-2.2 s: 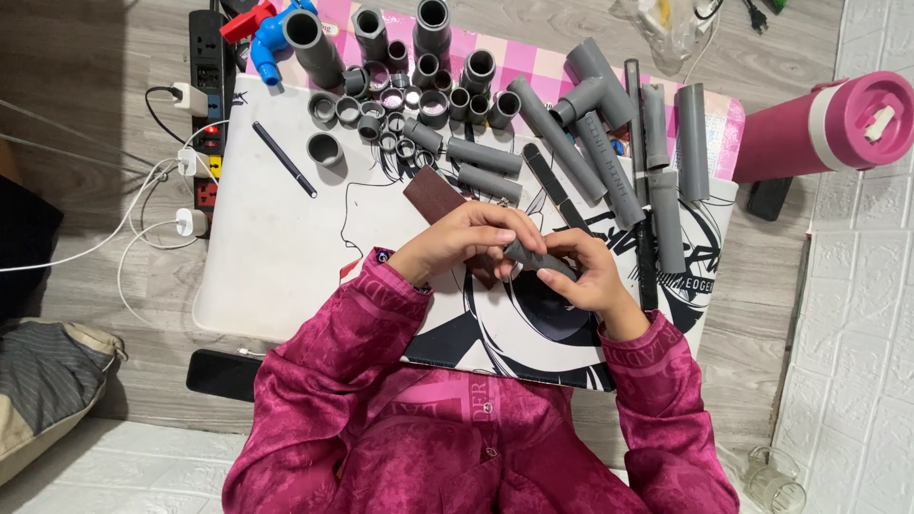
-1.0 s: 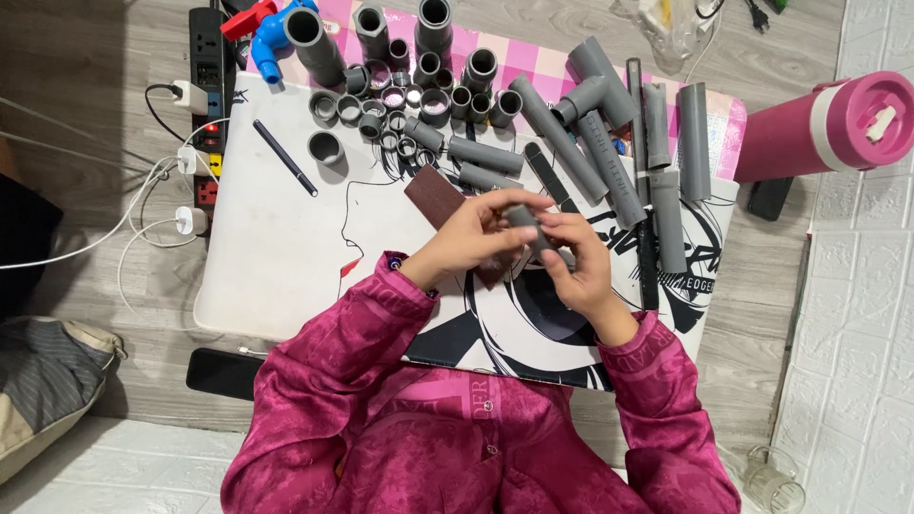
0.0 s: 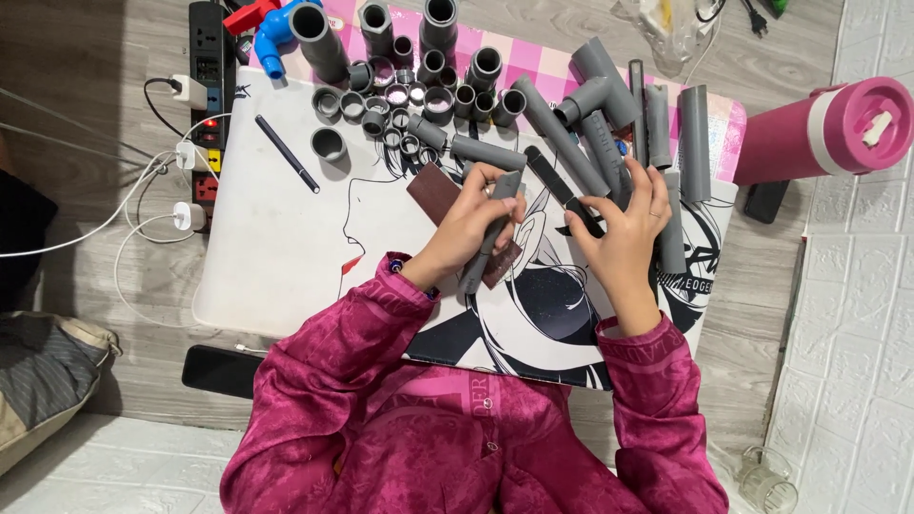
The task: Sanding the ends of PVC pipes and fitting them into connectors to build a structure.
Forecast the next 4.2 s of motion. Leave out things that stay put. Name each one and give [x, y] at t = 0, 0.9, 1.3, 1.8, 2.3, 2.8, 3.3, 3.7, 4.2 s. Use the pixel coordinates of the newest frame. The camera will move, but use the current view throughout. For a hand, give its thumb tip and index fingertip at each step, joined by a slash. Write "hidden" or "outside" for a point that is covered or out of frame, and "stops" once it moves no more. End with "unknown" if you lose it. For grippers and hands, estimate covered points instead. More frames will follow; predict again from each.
gray PVC pipe with angled tip: [490, 233] [512, 260] [511, 267] [511, 267] [510, 266] [511, 248] [513, 254] [519, 258] [517, 264]
black nail file sanding stick: [564, 194] [604, 208] [587, 220] [580, 225] [586, 226] [637, 241] [621, 226] [602, 231] [618, 219]
left hand: [506, 200]/[508, 179] [543, 256]/[549, 226] [545, 262]/[547, 238] [541, 261]/[545, 237] [546, 261]/[548, 240] [541, 237]/[534, 209] [537, 235]/[539, 216] [546, 249]/[557, 231] [546, 253]/[557, 233]
right hand: [568, 206]/[586, 202] [596, 227]/[600, 195] [593, 233]/[591, 220] [575, 217]/[573, 218] [578, 215]/[572, 224] [672, 258]/[650, 260] [604, 239]/[605, 211] [575, 247]/[577, 229] [583, 240]/[579, 228]

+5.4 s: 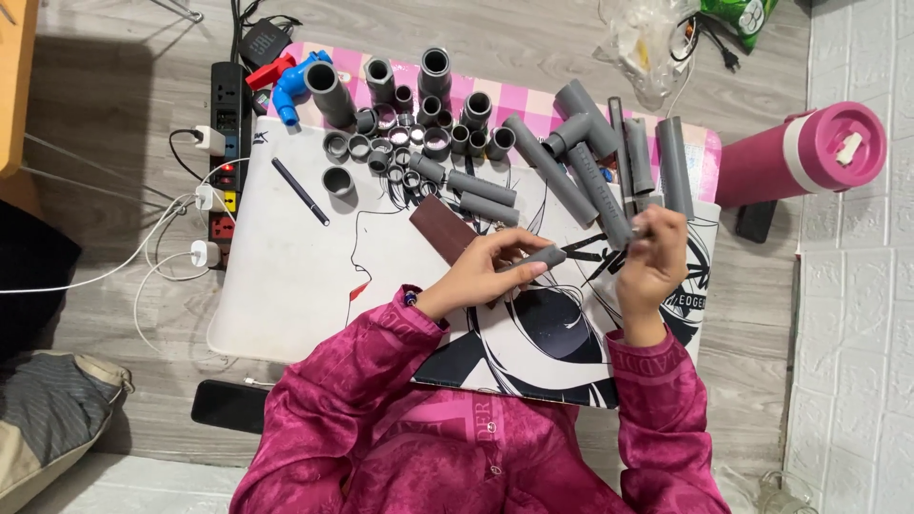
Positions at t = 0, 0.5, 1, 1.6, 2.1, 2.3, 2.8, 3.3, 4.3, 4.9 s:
gray PVC pipe with angled tip: [514, 274] [516, 272] [515, 273] [521, 269] [523, 272] [525, 272] [527, 273] [532, 256] [233, 240] [194, 283]
black nail file sanding stick: [638, 231] [596, 280] [607, 291] [620, 280] [624, 282] [622, 277] [626, 274] [643, 267] [770, 352] [697, 343]
left hand: [539, 266]/[548, 244] [543, 268]/[546, 242] [543, 267]/[548, 243] [538, 273]/[550, 240] [536, 272]/[554, 239] [535, 272]/[555, 241] [537, 269]/[546, 244] [494, 240]/[558, 224] [267, 295]/[237, 226] [215, 305]/[183, 259]
right hand: [632, 239]/[629, 212] [551, 271]/[560, 235] [556, 257]/[562, 245] [563, 250]/[574, 234] [563, 251]/[575, 235] [563, 251]/[572, 233] [565, 251]/[582, 232] [586, 239]/[598, 227] [804, 347]/[784, 300] [687, 322]/[686, 325]

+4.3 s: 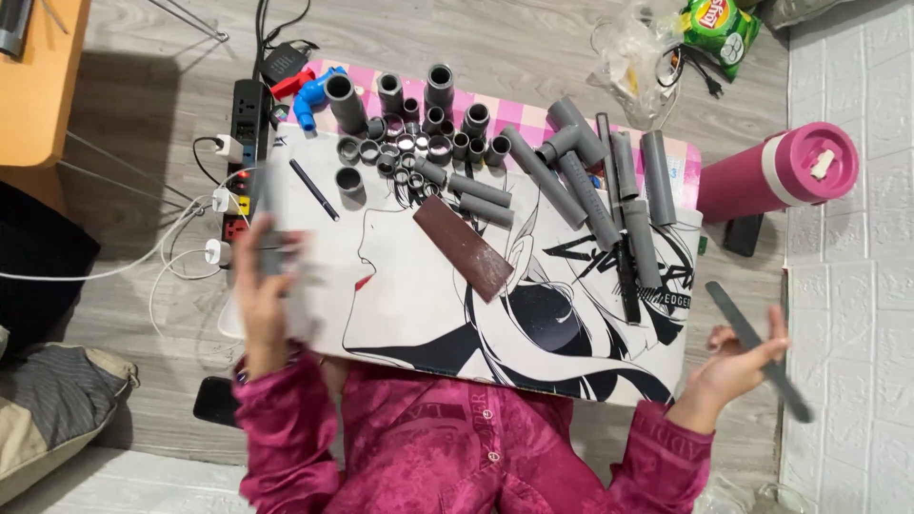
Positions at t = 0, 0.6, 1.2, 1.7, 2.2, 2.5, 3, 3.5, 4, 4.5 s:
gray PVC pipe with angled tip: [264, 228] [220, 272] [188, 279] [362, 262] [485, 233] [497, 226] [498, 210] [494, 210] [504, 214] [504, 211]
black nail file sanding stick: [758, 351] [692, 347] [689, 332] [737, 315] [604, 243] [599, 228] [595, 255] [556, 272] [573, 259] [644, 233]
left hand: [291, 281]/[268, 216] [238, 293]/[212, 250] [229, 298]/[182, 263] [378, 329]/[372, 254] [466, 222]/[498, 213] [496, 215]/[500, 194] [497, 214]/[503, 178] [494, 216]/[490, 177] [509, 224]/[502, 182] [507, 222]/[501, 185]
right hand: [788, 344]/[770, 303] [681, 327]/[681, 330] [676, 317]/[692, 314] [698, 298]/[702, 295] [602, 246]/[607, 252] [604, 237]/[602, 249] [591, 254]/[599, 251] [575, 253]/[569, 262] [590, 238]/[582, 248] [641, 221]/[635, 227]

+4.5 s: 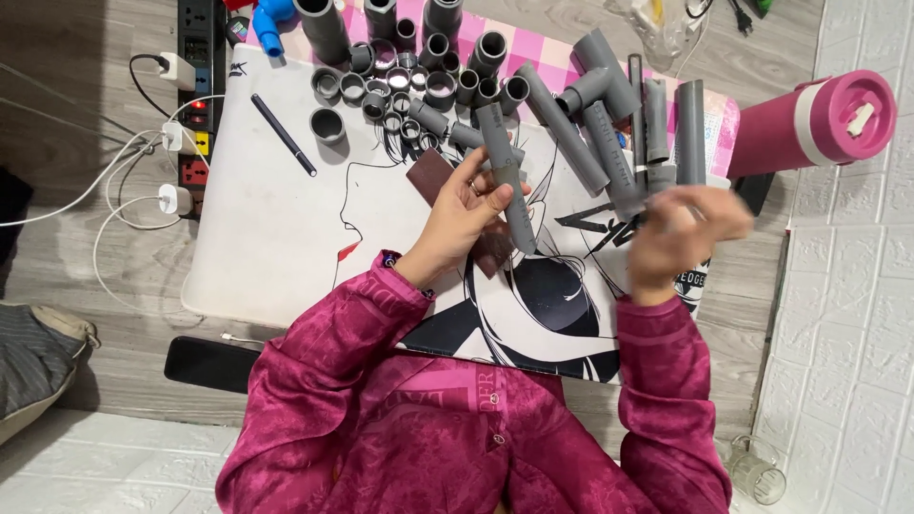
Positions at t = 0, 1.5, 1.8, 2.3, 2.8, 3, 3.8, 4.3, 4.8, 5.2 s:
gray PVC pipe with angled tip: [506, 177] [497, 173] [491, 171] [494, 181] [499, 185] [503, 185] [511, 186] [521, 196] [526, 199] [513, 187]
black nail file sanding stick: [664, 208] [594, 224] [648, 209] [561, 253] [579, 243] [568, 250] [548, 274] [572, 255] [564, 270] [641, 199]
left hand: [510, 192]/[502, 144] [502, 185]/[486, 138] [498, 187]/[481, 138] [496, 182]/[483, 154] [504, 188]/[489, 152] [509, 191]/[490, 152] [508, 198]/[507, 147] [516, 209]/[513, 153] [522, 214]/[522, 159] [508, 198]/[505, 148]
right hand: [662, 194]/[656, 202] [612, 212]/[607, 216] [656, 197]/[655, 205] [583, 248]/[608, 226] [593, 239]/[617, 219] [589, 241]/[611, 221] [559, 265]/[594, 238] [584, 243]/[615, 223] [565, 266]/[603, 233] [645, 198]/[659, 201]

